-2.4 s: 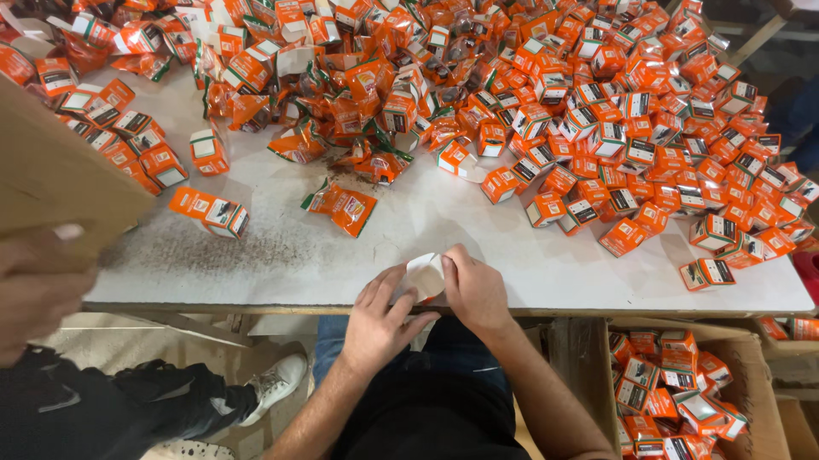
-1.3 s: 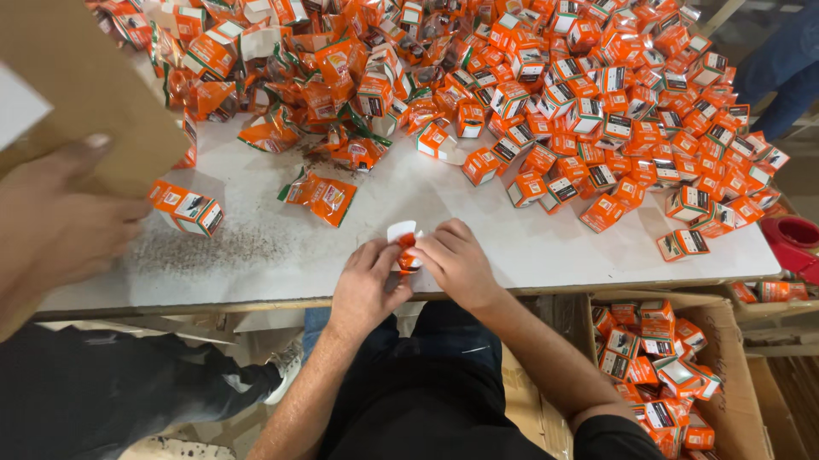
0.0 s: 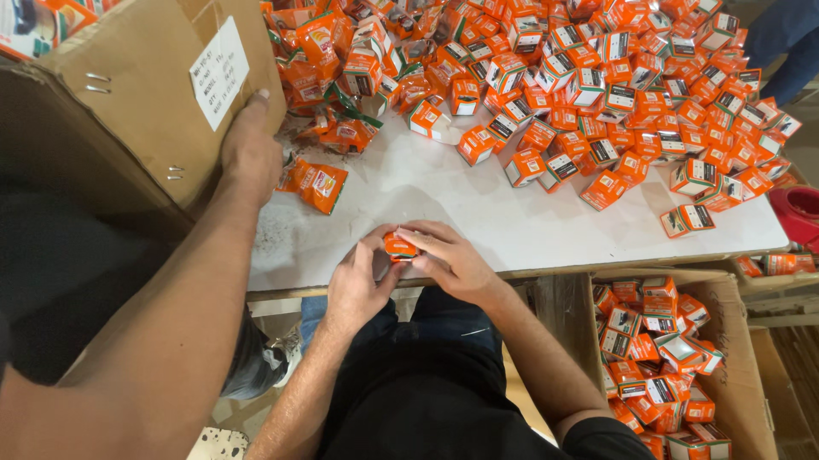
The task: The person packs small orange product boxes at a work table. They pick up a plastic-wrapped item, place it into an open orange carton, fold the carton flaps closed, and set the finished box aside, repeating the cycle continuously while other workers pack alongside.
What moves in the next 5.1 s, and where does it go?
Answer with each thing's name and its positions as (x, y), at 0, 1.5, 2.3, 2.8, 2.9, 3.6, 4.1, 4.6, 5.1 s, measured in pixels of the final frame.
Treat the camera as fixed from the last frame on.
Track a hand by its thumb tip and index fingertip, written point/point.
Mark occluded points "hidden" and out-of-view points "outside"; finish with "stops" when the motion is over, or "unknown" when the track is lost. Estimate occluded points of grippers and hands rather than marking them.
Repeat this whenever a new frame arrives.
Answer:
small orange carton: (402, 245) (399, 247) (496, 168) stops
small orange carton: (160, 207) (160, 207) (160, 207) (216, 212) (270, 221) (394, 250) (401, 237) (399, 239) (390, 234)
orange plastic-wrapped item: (315, 184) (315, 184) (386, 173) (440, 218) (432, 234) (431, 240) (442, 233) (413, 239) (402, 238)
left hand: (402, 265)/(382, 238) (400, 263)/(380, 233) (348, 221)/(341, 194) (246, 222)/(232, 200) (292, 232)/(270, 203) (375, 269)/(381, 251) (407, 257)/(395, 221) (409, 262)/(401, 227) (409, 257)/(383, 240)
right hand: (419, 262)/(404, 234) (407, 251)/(396, 235) (383, 234)/(376, 190) (405, 226)/(407, 207) (422, 231)/(421, 211) (410, 233)/(408, 206) (448, 239)/(449, 229) (414, 239)/(420, 222) (412, 250)/(408, 225)

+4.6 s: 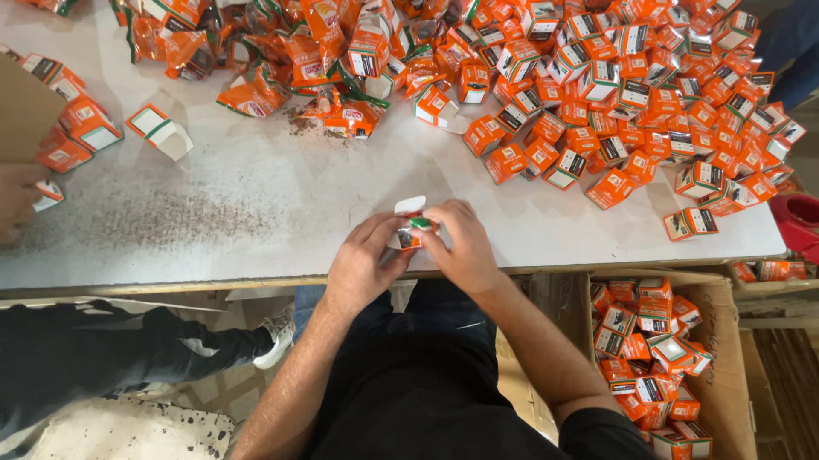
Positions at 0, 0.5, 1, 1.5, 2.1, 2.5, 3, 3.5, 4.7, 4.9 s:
small orange carton: (407, 233) (401, 227) (407, 224) (402, 230) (405, 237) (405, 240) (404, 238) (478, 145) (486, 169) (486, 169)
small orange carton: (157, 129) (157, 129) (157, 129) (157, 129) (157, 129) (157, 129) (157, 129) (165, 132) (413, 243) (405, 249)
orange plastic-wrapped item: (352, 120) (352, 120) (352, 120) (352, 120) (352, 120) (352, 120) (352, 120) (352, 120) (438, 236) (433, 233)
left hand: (410, 253)/(404, 218) (410, 249)/(385, 229) (410, 256)/(404, 230) (409, 256)/(398, 231) (403, 254)/(386, 239) (405, 256)/(385, 229) (407, 255)/(396, 239) (197, 132)/(148, 98) (407, 269)/(402, 234) (387, 266)/(395, 243)
right hand: (416, 230)/(423, 213) (414, 241)/(411, 215) (411, 243)/(428, 206) (412, 229)/(411, 210) (413, 252)/(403, 221) (412, 249)/(400, 226) (412, 253)/(402, 238) (438, 164)/(445, 135) (420, 230)/(429, 212) (417, 229)/(426, 211)

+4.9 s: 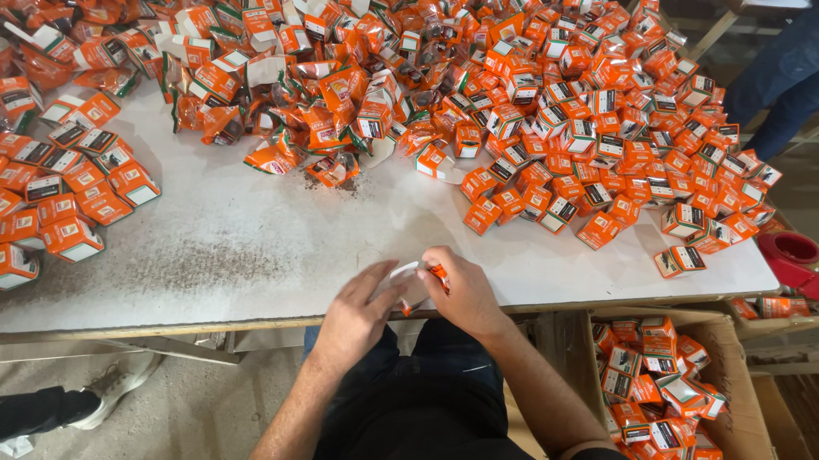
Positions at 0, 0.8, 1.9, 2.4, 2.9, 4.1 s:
small orange carton: (409, 287) (410, 270) (410, 272) (408, 270) (414, 285) (484, 196)
orange plastic-wrapped item: (436, 275) (461, 271) (405, 275) (410, 278) hidden hidden
left hand: (393, 306)/(401, 284) (410, 295)/(398, 255) (406, 293)/(389, 273) (409, 297)/(405, 275) (404, 302)/(397, 286) (429, 170)/(444, 148)
right hand: (421, 271)/(429, 254) (456, 286)/(468, 248) (410, 289)/(408, 264) (418, 296)/(416, 268) (422, 282)/(410, 270) (469, 215)/(476, 194)

